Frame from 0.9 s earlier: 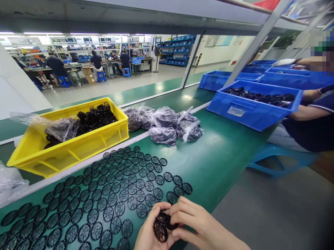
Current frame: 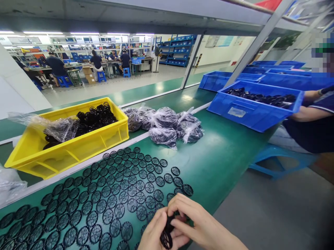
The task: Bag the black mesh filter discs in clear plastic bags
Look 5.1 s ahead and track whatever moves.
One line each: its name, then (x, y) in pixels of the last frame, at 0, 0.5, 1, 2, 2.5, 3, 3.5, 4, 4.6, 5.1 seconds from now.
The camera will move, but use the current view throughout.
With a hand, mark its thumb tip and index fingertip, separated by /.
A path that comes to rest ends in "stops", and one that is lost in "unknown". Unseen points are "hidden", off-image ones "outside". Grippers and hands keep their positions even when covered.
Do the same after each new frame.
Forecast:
handful of black mesh discs: (168, 231) (161, 234) (160, 229) hidden hidden hidden hidden hidden hidden hidden
left hand: (165, 211)/(175, 210) (157, 207)/(167, 210) (146, 199)/(164, 197) (167, 239)/(171, 230) outside/(167, 224) outside/(149, 224) outside/(138, 217) (128, 237)/(126, 209) (129, 240)/(128, 212) (126, 241)/(126, 213)
right hand: (171, 220)/(168, 222) (192, 181)/(189, 181) (162, 243)/(153, 232) (172, 169)/(164, 164) (190, 194)/(186, 176) (160, 209)/(160, 189) (188, 185)/(181, 179) (176, 179)/(170, 170) (167, 178)/(160, 174) (164, 163)/(157, 160)

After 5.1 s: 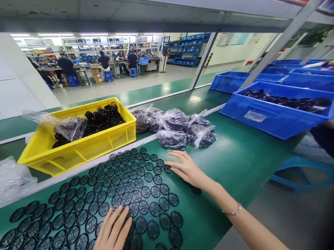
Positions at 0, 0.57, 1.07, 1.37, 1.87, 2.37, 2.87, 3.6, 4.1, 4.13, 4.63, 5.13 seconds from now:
batch of black mesh discs: (159, 191) (159, 189) (161, 189) (163, 191) (169, 186) (177, 189) (176, 188) (179, 198) (176, 197) (176, 197) (175, 188) (173, 197)
left hand: (132, 249)/(132, 219) outside/(128, 221) outside/(126, 223) outside/(125, 224) outside/(127, 225) outside/(129, 229) outside/(127, 231) outside/(131, 239) outside/(124, 247) outside/(123, 247) outside outside
right hand: (173, 168)/(166, 165) (158, 167)/(154, 156) (150, 174)/(150, 167) (156, 165)/(157, 160) (168, 182)/(162, 175) (183, 204)/(179, 195) (173, 203)/(172, 194) (178, 247)/(173, 231) outside/(155, 233) (165, 249)/(155, 231) (147, 203)/(146, 194) (137, 237)/(138, 227)

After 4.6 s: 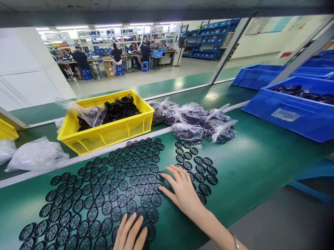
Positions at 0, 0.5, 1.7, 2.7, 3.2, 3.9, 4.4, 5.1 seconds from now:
batch of black mesh discs: (193, 174) (190, 181) (185, 191) (184, 183) (184, 176) (181, 170) (177, 167) (177, 166)
left hand: (144, 244)/(146, 229) outside/(142, 236) outside/(125, 233) (143, 221)/(143, 207) (150, 191)/(151, 171) (144, 188)/(149, 168) (144, 188)/(149, 168) unknown
right hand: (163, 185)/(163, 177) (156, 209)/(157, 201) (170, 231)/(159, 226) (165, 189)/(159, 184) (169, 171)/(163, 169) (162, 150)/(157, 146) (155, 146)/(151, 145) (150, 152)/(144, 143)

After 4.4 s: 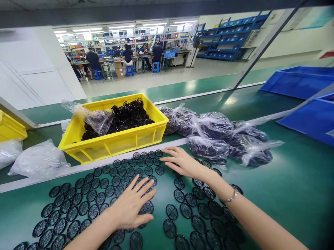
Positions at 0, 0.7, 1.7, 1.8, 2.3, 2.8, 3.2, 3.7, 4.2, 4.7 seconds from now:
batch of black mesh discs: (200, 207) (200, 206) (194, 202) (194, 203) (198, 212) (195, 221) (194, 216) outside stops
right hand: (167, 164)/(161, 161) (160, 170)/(153, 158) (167, 175)/(159, 171) (166, 184)/(156, 179) (169, 208)/(158, 201) (160, 226)/(154, 220) (155, 205)/(148, 197) (165, 199)/(154, 192) (112, 132)/(112, 131) (175, 155)/(171, 153)

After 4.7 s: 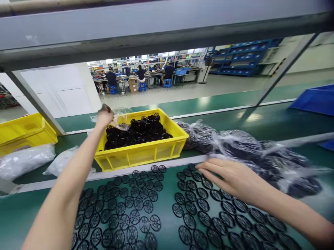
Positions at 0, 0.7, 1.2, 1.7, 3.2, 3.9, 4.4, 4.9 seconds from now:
clear plastic bag: (127, 132) (151, 128) (138, 152) (140, 153) (175, 158) (175, 164) (173, 165) (172, 166)
stack of black mesh discs: hidden hidden hidden hidden outside outside outside (190, 238)
right hand: (203, 171)/(197, 169) outside outside outside (234, 243)/(217, 231) outside outside/(187, 243) (190, 238)/(188, 236)

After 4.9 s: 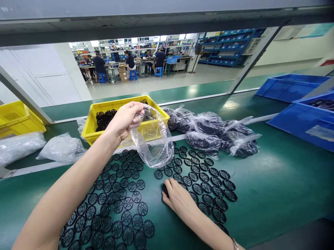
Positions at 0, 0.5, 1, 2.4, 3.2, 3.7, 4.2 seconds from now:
clear plastic bag: (153, 139) (150, 141) (150, 143) (168, 109) (148, 117) (139, 116) (129, 115)
small bunch of black mesh discs: hidden hidden hidden (148, 149) (155, 169) (144, 164) (133, 158)
stack of black mesh discs: (166, 190) (162, 191) (159, 196) (173, 186) (168, 185) (167, 187) (169, 188)
left hand: (146, 107)/(142, 109) (144, 107)/(142, 109) (146, 108)/(143, 109) (153, 66)/(150, 52) (129, 70)/(118, 55) unknown
right hand: (166, 189)/(164, 189) (162, 190)/(158, 185) (159, 193)/(158, 198) (163, 172)/(162, 178) (155, 170)/(157, 179) (155, 170)/(153, 175) (162, 171)/(149, 173)

